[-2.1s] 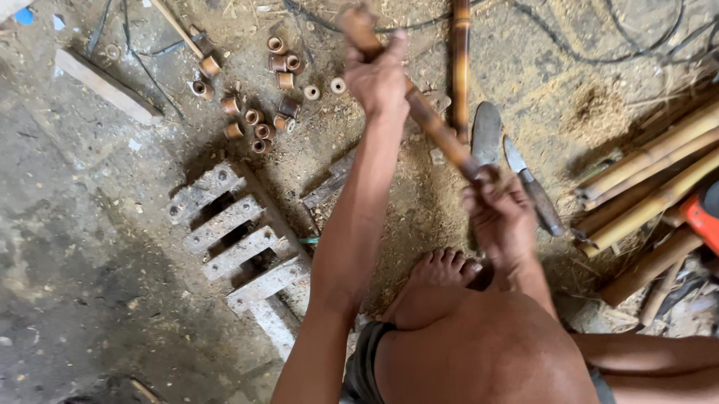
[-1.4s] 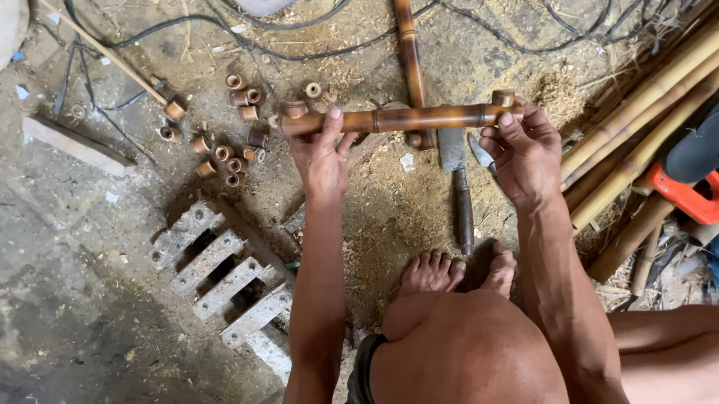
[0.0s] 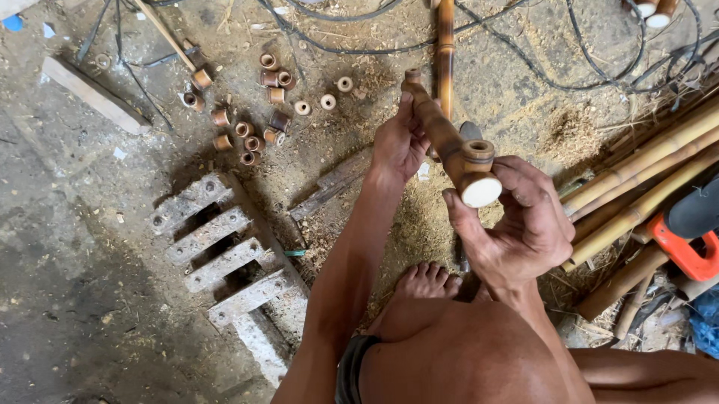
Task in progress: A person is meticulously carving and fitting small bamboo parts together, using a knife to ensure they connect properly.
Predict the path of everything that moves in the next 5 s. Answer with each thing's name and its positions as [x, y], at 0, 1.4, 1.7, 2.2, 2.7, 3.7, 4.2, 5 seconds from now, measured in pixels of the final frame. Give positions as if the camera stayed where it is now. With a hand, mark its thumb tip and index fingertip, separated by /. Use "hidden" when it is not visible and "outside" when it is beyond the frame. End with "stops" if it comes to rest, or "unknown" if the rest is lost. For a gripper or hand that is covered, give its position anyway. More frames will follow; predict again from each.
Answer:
dark scorched bamboo handle with pegs: [446, 137] [604, 173] [550, 146] [513, 127] [504, 128] [490, 77] [487, 80] [480, 79]
golden scorched bamboo handle with pegs: [445, 54] [449, 53] [455, 66] [456, 90] [456, 102] [446, 62] [451, 61] [462, 73]
left hand: [407, 96]/[427, 100] [466, 112]/[441, 99] [456, 106]/[449, 101] [423, 131]/[450, 117] [433, 127]/[449, 124] [421, 103]/[434, 102] [437, 112]/[437, 93] [462, 120]/[441, 90]
right hand: [458, 196]/[500, 175] [588, 170]/[585, 172] [541, 156]/[537, 154] [528, 138]/[498, 123] [520, 129]/[494, 115] [503, 86]/[479, 73] [488, 86]/[481, 78] [465, 76]/[476, 66]

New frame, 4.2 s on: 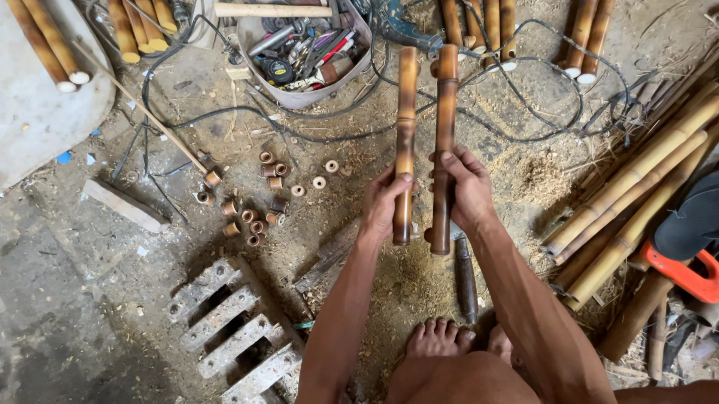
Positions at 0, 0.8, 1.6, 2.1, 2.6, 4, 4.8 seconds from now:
dark scorched bamboo handle with pegs: [445, 149] [438, 150] [399, 160] [243, 126] [212, 114] [216, 116] [202, 111]
golden scorched bamboo handle with pegs: [406, 144] [418, 149] [381, 159] [225, 132] [194, 116] [197, 121] [185, 118]
left hand: [409, 181]/[407, 164] [432, 184]/[411, 161] [409, 192]/[384, 171] [256, 141]/[240, 143] [222, 119]/[208, 124] [216, 127]/[217, 135] [218, 145]/[215, 159]
right hand: [446, 154]/[440, 148] [424, 150]/[434, 141] [428, 217]/[435, 212] [418, 288]/[424, 262] [421, 283]/[424, 262] [420, 281]/[423, 261] [456, 272]/[470, 250]

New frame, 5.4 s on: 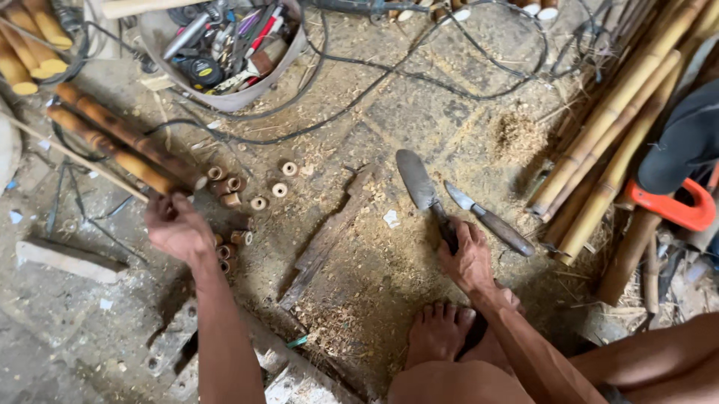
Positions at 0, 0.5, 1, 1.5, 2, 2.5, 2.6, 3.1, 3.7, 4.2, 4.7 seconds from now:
small pointed carving knife: [488, 219] [476, 215] [478, 212] [480, 213] [500, 229] stops
pair of bamboo tubes with drilled holes: outside outside outside outside outside outside outside outside [377, 171] [349, 239] [306, 292]
left hand: [182, 186]/[162, 188] [371, 276]/[372, 271] [456, 333]/[459, 325] [460, 317]/[455, 313] [384, 167]/[343, 150] [393, 164]/[350, 149] [392, 162]/[348, 147] [387, 165]/[344, 147] [379, 177]/[335, 160] [298, 198]/[259, 206] [287, 229]/[250, 229]
right hand: [443, 244]/[450, 217] [463, 242]/[485, 203] [453, 239]/[482, 203] [464, 248]/[492, 206] [470, 83]/[471, 65] outside outside [454, 10]/outside [405, 255]/[423, 220] [415, 282]/[412, 238] [436, 262]/[438, 243]

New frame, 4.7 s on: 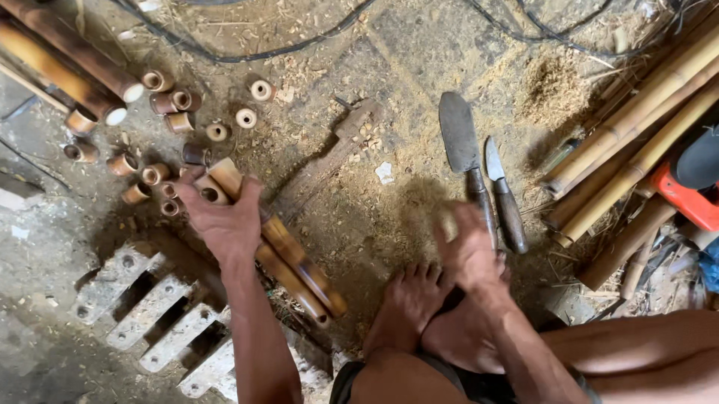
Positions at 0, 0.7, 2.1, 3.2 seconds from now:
small pointed carving knife: [504, 195] [499, 187] [421, 194] [403, 205]
pair of bamboo tubes with drilled holes: [273, 244] [290, 249] [318, 227] [318, 227]
left hand: [251, 170]/[200, 164] [234, 191]/[203, 187] [399, 159]/[393, 149] [332, 174]/[335, 168]
right hand: [427, 227]/[434, 205] [486, 211]/[494, 207] [417, 216]/[427, 187] [400, 218]/[405, 199]

